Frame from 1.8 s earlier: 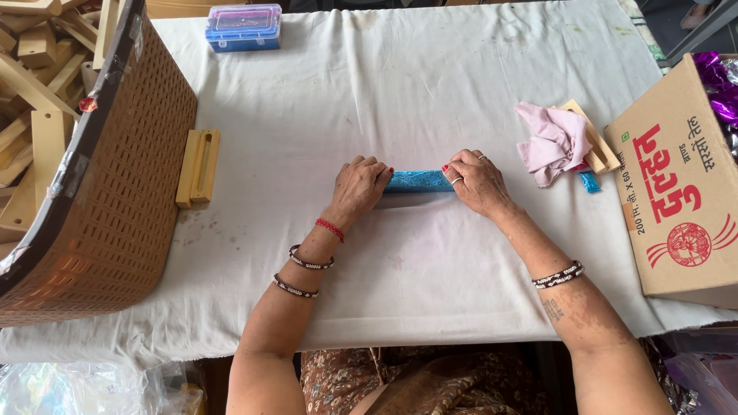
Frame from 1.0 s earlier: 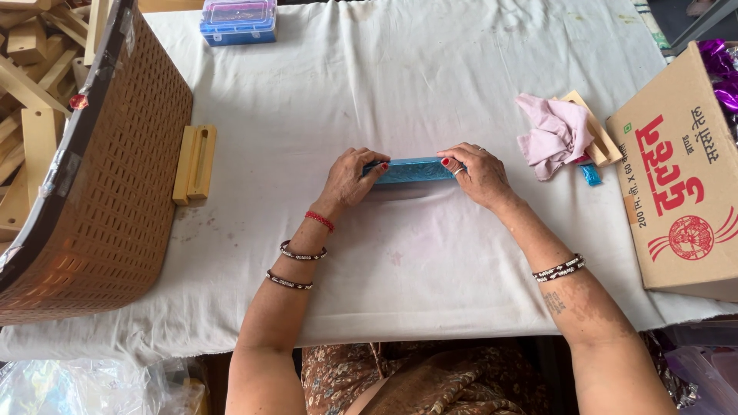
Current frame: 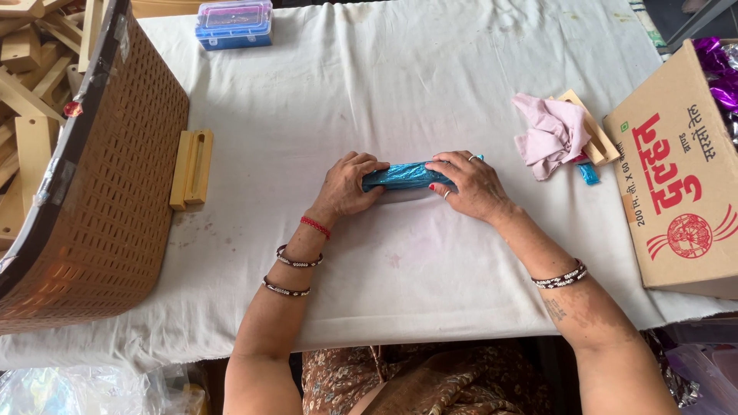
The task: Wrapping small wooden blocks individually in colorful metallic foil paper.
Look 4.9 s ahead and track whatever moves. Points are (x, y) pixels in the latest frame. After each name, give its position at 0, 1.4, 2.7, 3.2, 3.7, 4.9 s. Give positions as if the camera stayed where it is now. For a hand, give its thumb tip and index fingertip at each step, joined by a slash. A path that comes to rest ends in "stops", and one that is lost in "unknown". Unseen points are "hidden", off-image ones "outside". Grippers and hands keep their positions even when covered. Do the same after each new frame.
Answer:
turquoise foil-wrapped block: (413, 175) (411, 176) (525, 109) (550, 123) stops
pink cloth: (551, 134) (466, 119) (508, 128) stops
slotted wooden block pair: (592, 128) (592, 128) (592, 128) (588, 120) (586, 125) (424, 175)
left hand: (381, 190)/(386, 169) (379, 190)/(388, 167) (379, 187)/(381, 155) (379, 185)/(382, 158) (380, 184)/(383, 161) (390, 186)/(399, 157)
right hand: (433, 188)/(430, 166) (434, 189)/(424, 158) (530, 139)/(550, 119) (576, 131)/(600, 113) (577, 145)/(605, 134) (516, 132)/(520, 125)

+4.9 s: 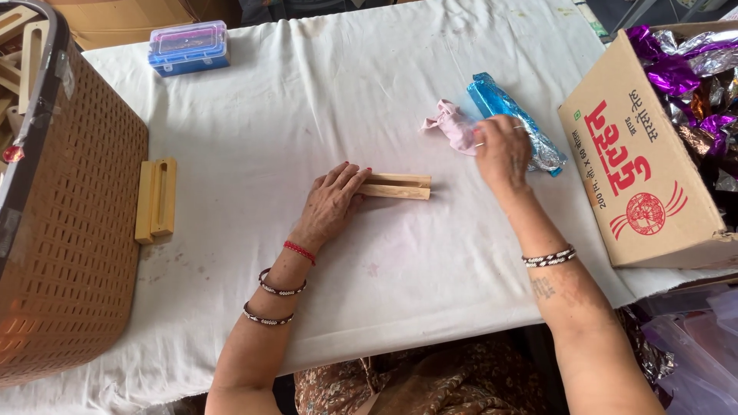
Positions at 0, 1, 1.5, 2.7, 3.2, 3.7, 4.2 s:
turquoise foil-wrapped block: (515, 122) (525, 114) (528, 113) (544, 116) (549, 120) stops
pink cloth: (454, 128) (454, 128) (454, 128) (454, 128) (454, 128) (481, 114) (491, 128)
right hand: (478, 134)/(480, 127) (534, 122)/(540, 120) (525, 132)/(546, 125) (540, 133)/(560, 127) (427, 182)/(412, 158) (489, 139)/(485, 123) (411, 189)/(396, 164)

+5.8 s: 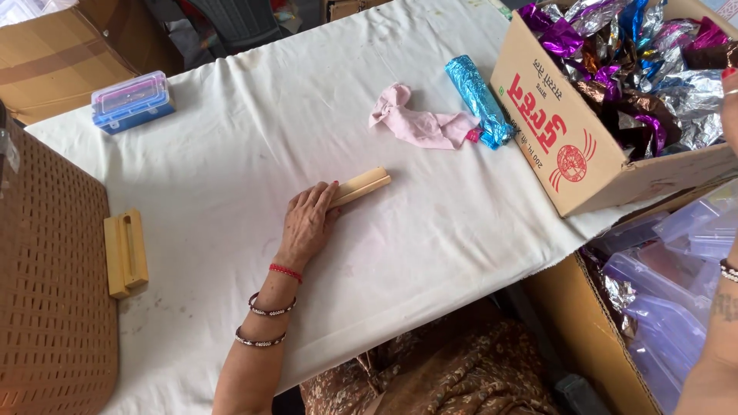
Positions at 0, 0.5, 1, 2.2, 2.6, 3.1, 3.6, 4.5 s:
slotted wooden block pair: (355, 188) (356, 187) (352, 187) (346, 195) (336, 190) (390, 113) (393, 114) (425, 127)
blue and silver foil sheet: (695, 98) (677, 75) (656, 49) (298, 177) (288, 162) (285, 165) (291, 178) (346, 172)
left hand: (338, 211)/(334, 181) (341, 212)/(338, 182) (339, 212)/(335, 180) (318, 205)/(290, 169) (307, 203)/(284, 179) (310, 206)/(284, 174) (308, 210)/(287, 173) (329, 217)/(330, 190)

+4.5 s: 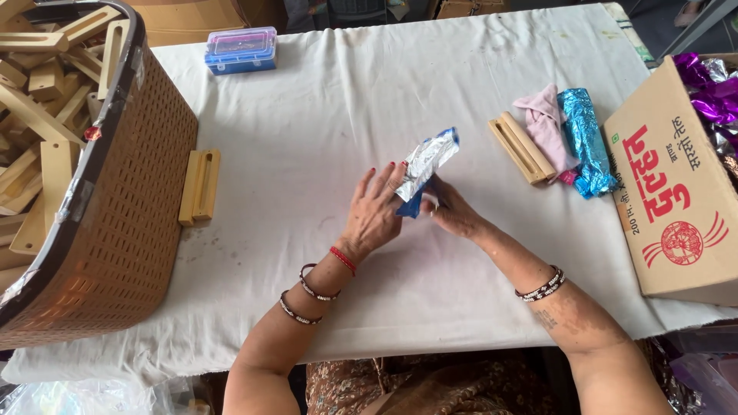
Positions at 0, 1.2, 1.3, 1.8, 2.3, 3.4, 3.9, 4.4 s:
blue and silver foil sheet: (424, 171) (423, 230) (418, 240) (389, 217) (422, 200) (421, 198) (431, 201) (428, 195)
left hand: (393, 209)/(403, 183) (400, 197)/(409, 192) (397, 200)/(403, 195) (373, 176)/(362, 173) (390, 190)/(389, 168) (384, 192)/(388, 171) (414, 226)/(412, 198) (417, 227)/(409, 186)
right hand: (424, 207)/(416, 163) (433, 178)/(419, 207) (430, 174)/(417, 208) (400, 218)/(405, 163) (446, 163)/(446, 164) (407, 212)/(414, 167) (430, 196)/(431, 164) (527, 148)/(534, 143)

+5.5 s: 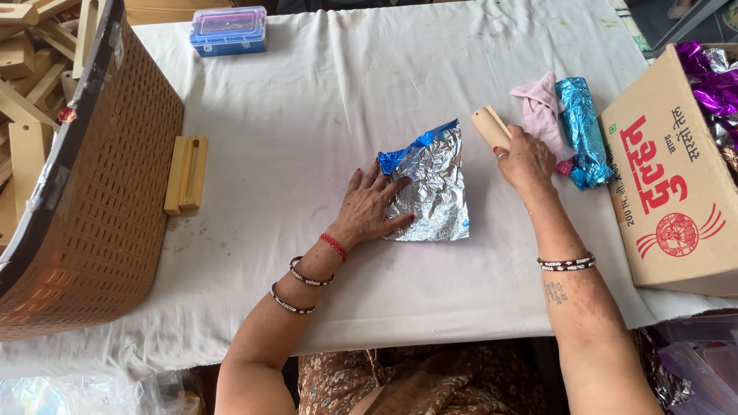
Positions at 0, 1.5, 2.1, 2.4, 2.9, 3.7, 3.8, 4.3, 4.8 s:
slotted wooden block pair: (500, 137) (413, 177) (412, 189) (415, 193) (419, 197) (418, 191) (415, 195) stops
blue and silver foil sheet: (428, 187) (407, 170) (408, 172) (410, 175) (418, 175) (415, 166) (418, 165) (422, 170) (427, 179)
left hand: (415, 219)/(405, 179) (407, 205)/(370, 155) (392, 195)/(398, 175) (399, 197)/(398, 181) (399, 198)/(398, 183) (402, 197)/(403, 186) (401, 197)/(403, 182) (400, 198)/(398, 183) (406, 222)/(409, 182)
right hand: (498, 150)/(512, 128) (432, 192)/(411, 168) (426, 193)/(419, 172) (438, 197)/(423, 178) (445, 164)/(441, 153) (434, 164)/(434, 159) (424, 170)/(421, 167) (427, 196)/(425, 181) (432, 200)/(428, 179)

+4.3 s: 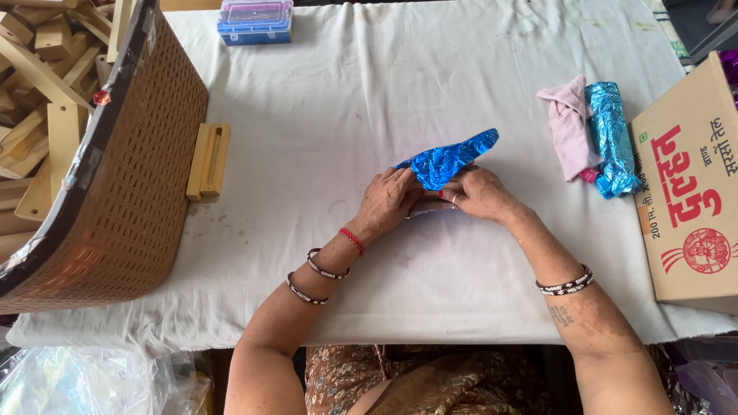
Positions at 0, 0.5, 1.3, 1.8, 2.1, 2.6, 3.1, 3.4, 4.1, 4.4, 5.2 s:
left hand: (418, 196)/(417, 180) (423, 220)/(428, 180) (405, 187)/(405, 180) (401, 188)/(401, 175) (390, 177)/(392, 168) (411, 199)/(416, 190) (413, 192)/(421, 173) (402, 189)/(412, 174) (406, 187)/(409, 170) (406, 183)/(411, 162) (409, 182)/(414, 162)
right hand: (445, 195)/(444, 179) (450, 199)/(447, 178) (451, 187)/(450, 175) (452, 186)/(453, 175) (451, 184)/(451, 172) (455, 185)/(451, 171) (451, 178)/(444, 168) (444, 189)/(445, 171) (448, 193)/(445, 169) (450, 189)/(444, 170) (456, 171)/(446, 164)

